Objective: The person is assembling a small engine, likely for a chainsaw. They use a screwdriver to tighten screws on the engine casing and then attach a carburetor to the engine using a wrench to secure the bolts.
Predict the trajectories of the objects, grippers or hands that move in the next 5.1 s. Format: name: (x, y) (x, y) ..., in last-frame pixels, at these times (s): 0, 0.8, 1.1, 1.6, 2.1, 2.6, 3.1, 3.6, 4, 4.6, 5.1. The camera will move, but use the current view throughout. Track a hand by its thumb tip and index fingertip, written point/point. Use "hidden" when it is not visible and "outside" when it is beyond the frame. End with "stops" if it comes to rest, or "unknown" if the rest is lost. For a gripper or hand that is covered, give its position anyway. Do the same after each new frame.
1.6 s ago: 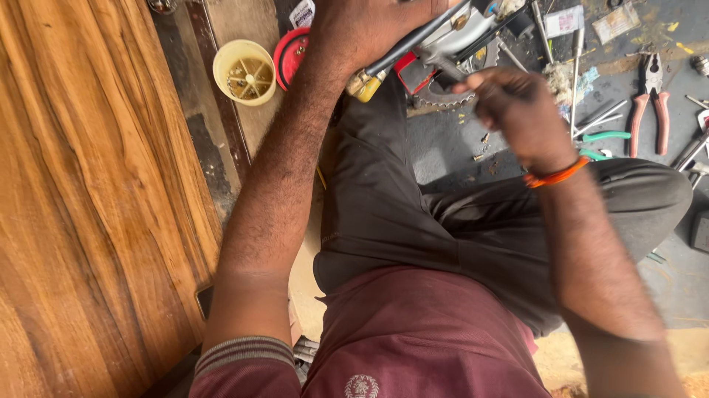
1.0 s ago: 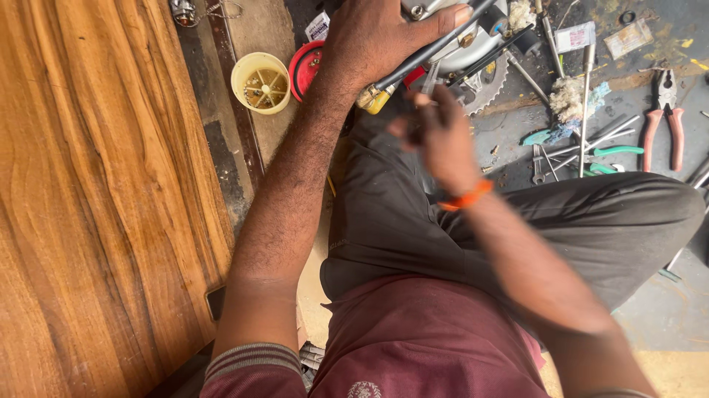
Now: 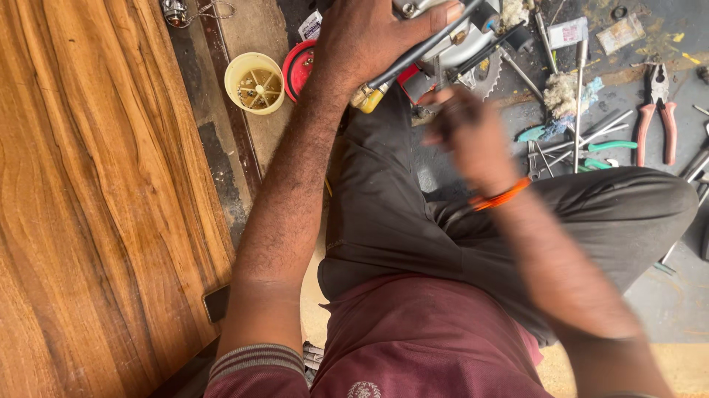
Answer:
small open-end wrench: (440, 75) (454, 67) (472, 55) (451, 69) (403, 103) (459, 64) (405, 102) (461, 64) (419, 82) (462, 78) (443, 74)
right hand: (439, 86)/(424, 97) (478, 69)/(468, 85) (493, 61)/(485, 77) (463, 77)/(449, 92) (417, 115)/(407, 123) (472, 73)/(461, 93) (400, 121)/(391, 129) (476, 73)/(463, 94) (409, 89)/(395, 106) (474, 95)/(460, 108) (443, 83)/(432, 97)

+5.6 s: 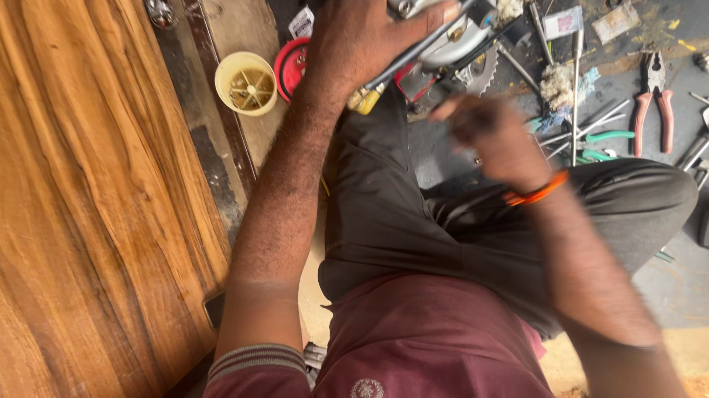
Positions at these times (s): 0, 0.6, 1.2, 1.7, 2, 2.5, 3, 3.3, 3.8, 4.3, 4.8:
small engine with pump and red cover: (445, 29) (441, 24) (443, 22) (440, 19) (441, 19) (440, 13) (443, 17) (441, 15) (440, 17) (441, 13) (441, 20)
small open-end wrench: (445, 86) (403, 76) (460, 61) (463, 53) (496, 53) (395, 106) (459, 59) (405, 74) (453, 72) (413, 73) (451, 77)
right hand: (452, 112)/(436, 126) (394, 87)/(381, 86) (478, 74)/(465, 93) (481, 59)/(470, 79) (466, 72)/(448, 97) (395, 125)/(380, 130) (479, 68)/(460, 85) (389, 83)/(377, 83) (467, 93)/(456, 104) (406, 85)/(395, 84) (459, 101)/(445, 118)

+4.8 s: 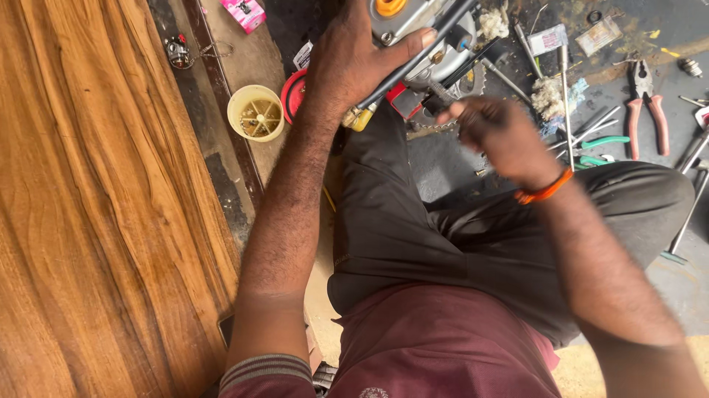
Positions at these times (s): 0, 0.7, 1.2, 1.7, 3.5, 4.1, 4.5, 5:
small engine with pump and red cover: (428, 44) (427, 44) (428, 44) (427, 46) (433, 71) (458, 65) (476, 60) (481, 57)
small open-end wrench: (442, 94) (446, 92) (450, 90) (443, 72) (432, 168) stops
small metal bolt: (484, 151) (484, 151) (484, 151) (484, 151) (484, 151) (491, 136) (500, 118) (517, 85)
left hand: (426, 41)/outside (427, 41)/outside (427, 42)/outside (431, 42)/outside (418, 13)/(400, 13) unknown
right hand: (450, 114)/(440, 131) (368, 104)/(359, 108) (464, 101)/(446, 116) (459, 73)/(443, 93) (444, 94)/(473, 43) (534, 124)/(539, 114) (476, 143)/(488, 142) (545, 92)/(548, 77)

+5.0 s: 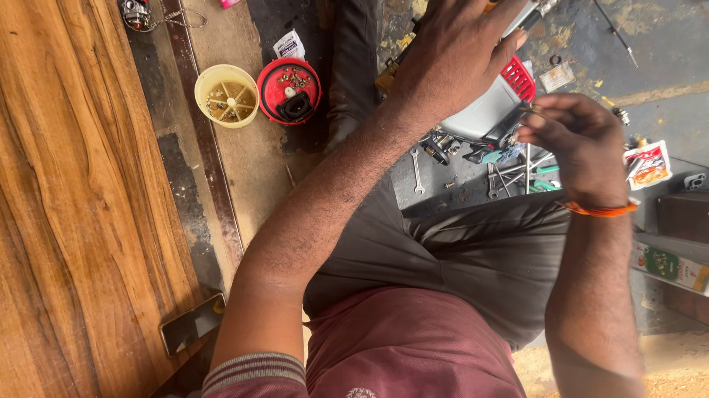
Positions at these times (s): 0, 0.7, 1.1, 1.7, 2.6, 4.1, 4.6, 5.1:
small engine with pump and red cover: (487, 77) (475, 75) (480, 72) (485, 72) (479, 71) (481, 88) (482, 89) (479, 94)
small metal bolt: (530, 108) (496, 117) (493, 114) hidden hidden hidden hidden hidden
left hand: (520, 36)/outside (526, 28)/outside (519, 34)/outside (511, 44)/outside (488, 97)/outside (476, 88)/(465, 6) (474, 95)/outside (471, 99)/outside
right hand: (535, 119)/(538, 106) (468, 100)/(480, 97) (461, 106)/(482, 96) (463, 111)/(479, 105) (461, 119)/(478, 113) (484, 157)/(491, 155) (444, 182)/(449, 185) (543, 102)/(542, 101)

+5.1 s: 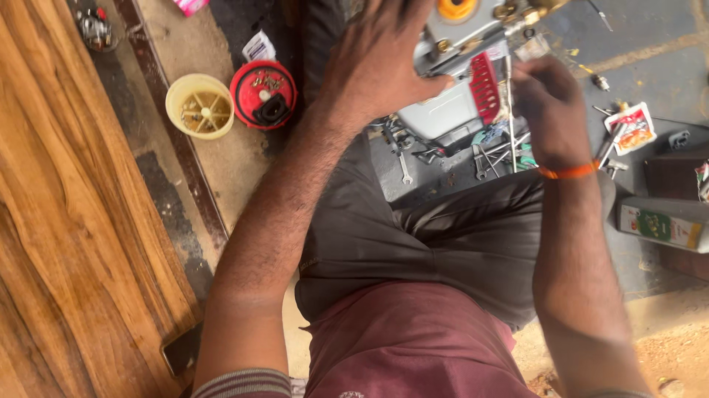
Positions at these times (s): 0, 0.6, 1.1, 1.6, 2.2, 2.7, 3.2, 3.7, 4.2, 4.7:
small engine with pump and red cover: (452, 77) (456, 67) (457, 63) (454, 65) (451, 63) (452, 62) (454, 65) (461, 57) (467, 55) (467, 49)
small metal bolt: hidden hidden hidden (475, 61) (458, 78) (463, 71) (465, 71) hidden hidden hidden
right hand: (519, 78)/(518, 77) (471, 47)/(474, 21) (502, 48)/(502, 41) (472, 69)/(486, 55) (464, 82)/(474, 71) (457, 81)/(475, 68) (462, 84)/(470, 69) (479, 114)/(508, 70) (536, 226)/(543, 224) (520, 164)/(527, 156)

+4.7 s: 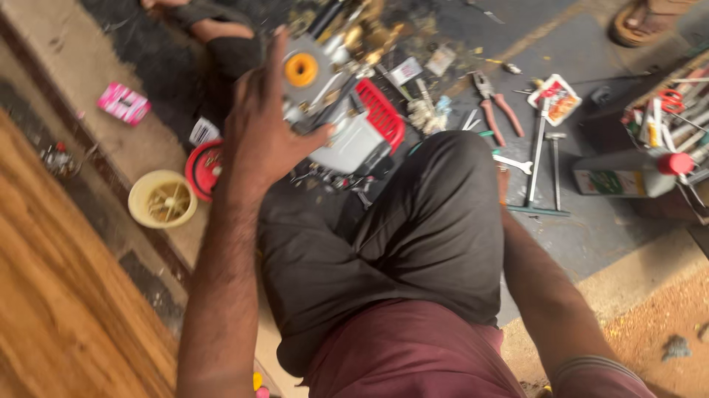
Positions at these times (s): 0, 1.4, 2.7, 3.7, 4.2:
long T-handle socket wrench: hidden (438, 108) (248, 188) (207, 199) (187, 191)
left hand: (327, 132)/(274, 33) (330, 137)/(265, 38) (361, 87)/(267, 35) stops
right hand: (464, 163)/(468, 154) (431, 131)/(436, 129) (349, 92)/(354, 54) (269, 107)/(282, 55) (247, 104)/(264, 51)

